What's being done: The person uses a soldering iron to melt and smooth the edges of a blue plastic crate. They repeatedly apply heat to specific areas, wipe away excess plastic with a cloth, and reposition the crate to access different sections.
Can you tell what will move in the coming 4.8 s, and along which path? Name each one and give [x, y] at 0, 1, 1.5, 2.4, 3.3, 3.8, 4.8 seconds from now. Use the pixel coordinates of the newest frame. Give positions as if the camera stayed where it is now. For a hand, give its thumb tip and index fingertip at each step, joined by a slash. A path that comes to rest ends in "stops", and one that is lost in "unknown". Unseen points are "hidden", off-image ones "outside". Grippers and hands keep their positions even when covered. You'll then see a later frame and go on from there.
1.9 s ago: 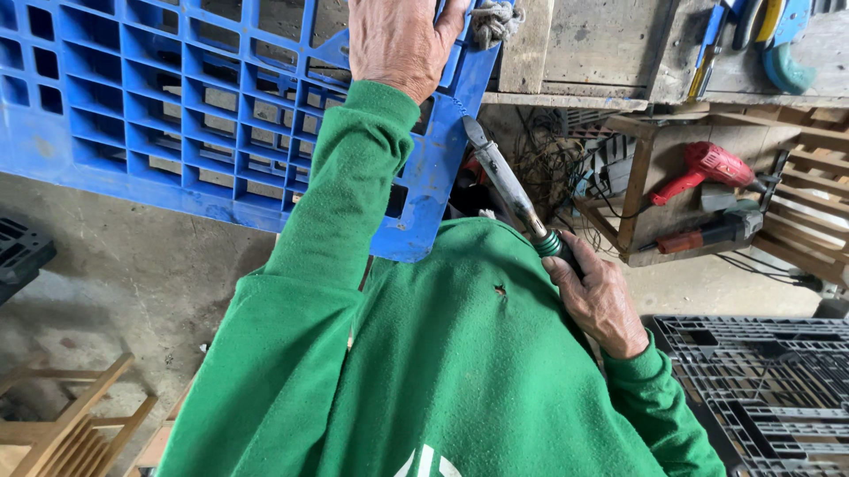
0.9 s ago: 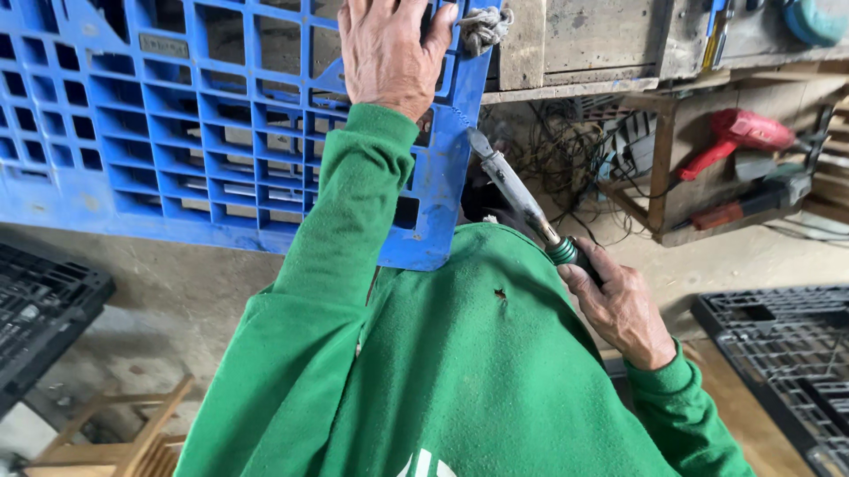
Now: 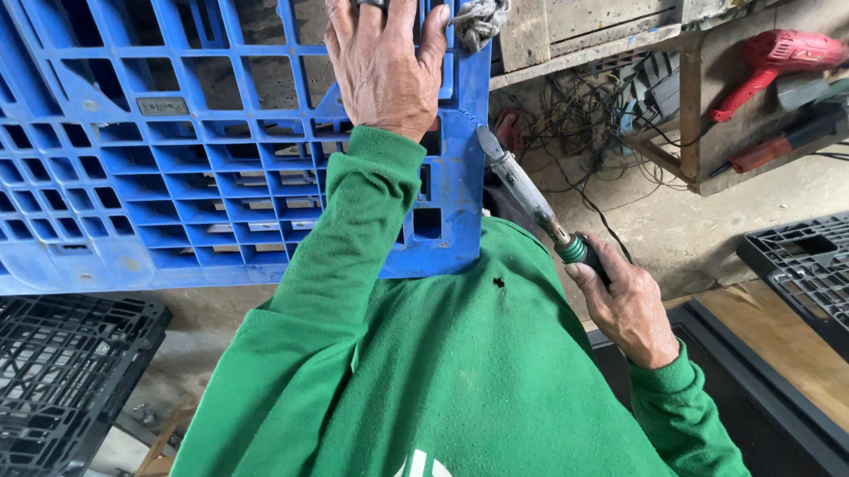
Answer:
soldering iron with green handle: [550, 225] [558, 222] [574, 207] [587, 200] [582, 208] [580, 212] [570, 229]
right hand: [572, 268]/[582, 235] [589, 265]/[586, 238] [610, 244]/[613, 211] [626, 231]/[629, 192] [623, 245]/[616, 212] [621, 251]/[623, 221] [595, 278]/[609, 245]

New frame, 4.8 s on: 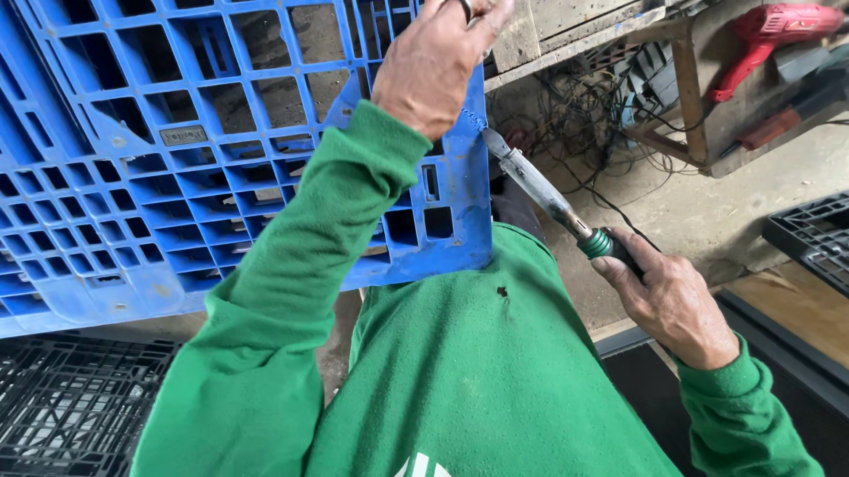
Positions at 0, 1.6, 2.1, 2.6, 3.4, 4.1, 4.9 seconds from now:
soldering iron with green handle: [569, 219] [622, 216] [540, 225] [541, 207] [529, 195] [534, 197] [524, 192]
left hand: [477, 42]/[499, 6] [380, 54]/[371, 58] unknown
right hand: [599, 263]/[610, 230] [629, 277]/[630, 252] [570, 274]/[554, 245] [563, 262]/[567, 219] [551, 245]/[553, 194] [558, 250]/[567, 195] [549, 244]/[553, 193]

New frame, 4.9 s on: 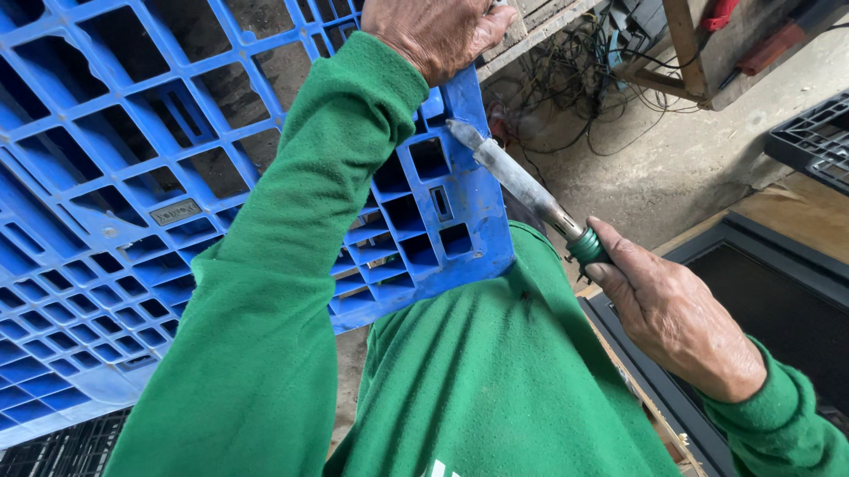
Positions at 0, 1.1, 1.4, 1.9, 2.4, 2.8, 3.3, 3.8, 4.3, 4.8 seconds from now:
soldering iron with green handle: [560, 220] [562, 234] [565, 236] [566, 231] [573, 232] [580, 234] [582, 231] [581, 230] [583, 226] [572, 256]
right hand: [595, 274]/[591, 217] [587, 287]/[590, 232] [589, 284]/[592, 231] [593, 284]/[598, 229] [603, 285]/[604, 230] [606, 286]/[608, 228] [605, 282]/[609, 223] [605, 282]/[609, 225] [607, 281]/[613, 228] [597, 311]/[598, 260]

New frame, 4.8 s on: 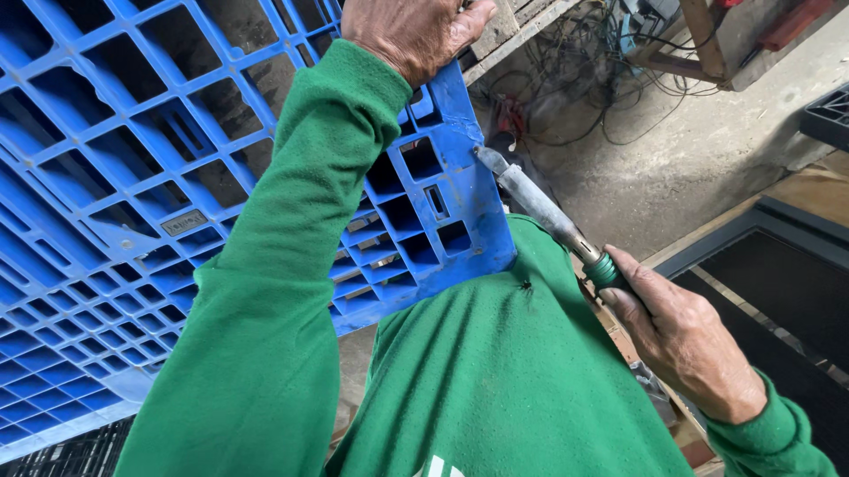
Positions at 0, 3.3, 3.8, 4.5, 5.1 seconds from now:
soldering iron with green handle: [577, 244] [544, 218] [543, 222] [546, 188] [557, 230]
right hand: [605, 299]/[605, 246] [575, 263]/[574, 203] [576, 273]/[575, 214] [588, 254]/[589, 174] [587, 286]/[589, 224]

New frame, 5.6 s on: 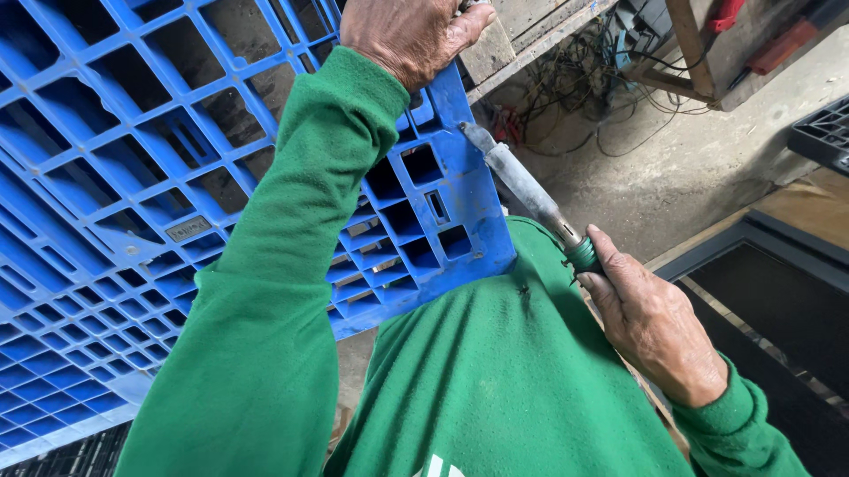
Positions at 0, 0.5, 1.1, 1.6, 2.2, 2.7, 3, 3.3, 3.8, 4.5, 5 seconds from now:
soldering iron with green handle: [561, 229] [580, 214] [582, 172] [604, 162] [593, 154] [577, 143] [566, 159] [563, 142] [565, 146] [566, 162] [565, 201]
small grey cloth: [472, 5] [428, 96] [378, 198] [386, 187] [386, 178] [382, 184] [381, 178] [379, 183] [374, 185] [376, 174] [417, 151]
right hand: [581, 286]/[592, 226] [626, 257]/[612, 209] [643, 200]/[617, 148] [665, 184]/[629, 132] [650, 173]/[620, 124] [639, 176]/[614, 124] [623, 181]/[598, 129] [617, 170]/[594, 115] [617, 170]/[595, 116] [612, 196]/[598, 147] [603, 233]/[580, 209]

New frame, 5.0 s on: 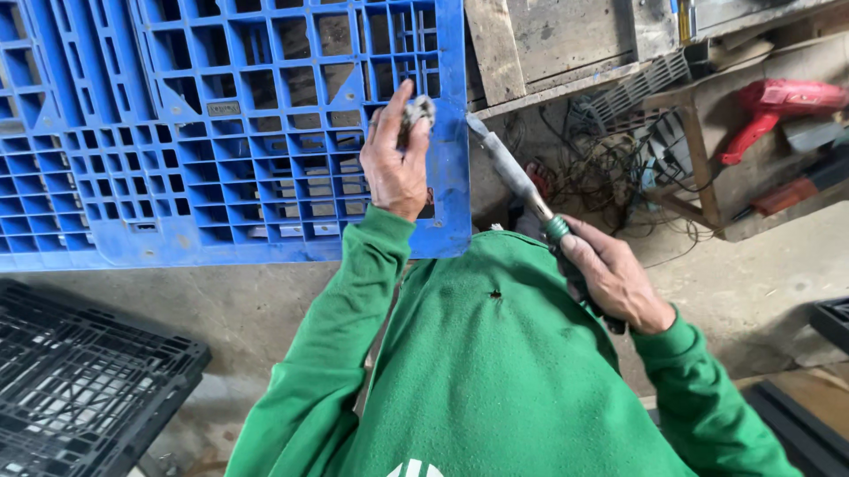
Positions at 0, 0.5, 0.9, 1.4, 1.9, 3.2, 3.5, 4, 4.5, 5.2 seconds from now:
soldering iron with green handle: [541, 209] [582, 237] [586, 236] [577, 240] [537, 241] [543, 217] [546, 219] [544, 222] [538, 224] [534, 222]
small grey cloth: [419, 113] [469, 85] [476, 108] [476, 101] [475, 34] [457, 47] stops
left hand: [422, 121]/[412, 89] [461, 87]/[462, 76] [466, 125]/[472, 96] [467, 113]/[467, 90] [466, 51]/[470, 24] [455, 67]/[449, 44] stops
right hand: [567, 244]/[554, 224] [566, 291]/[572, 269] [573, 287]/[580, 262] [571, 293]/[570, 261] [562, 283]/[530, 266] [578, 249]/[541, 246] [581, 249]/[545, 248] [577, 251]/[542, 250] [570, 257]/[535, 251] [564, 252]/[529, 248]

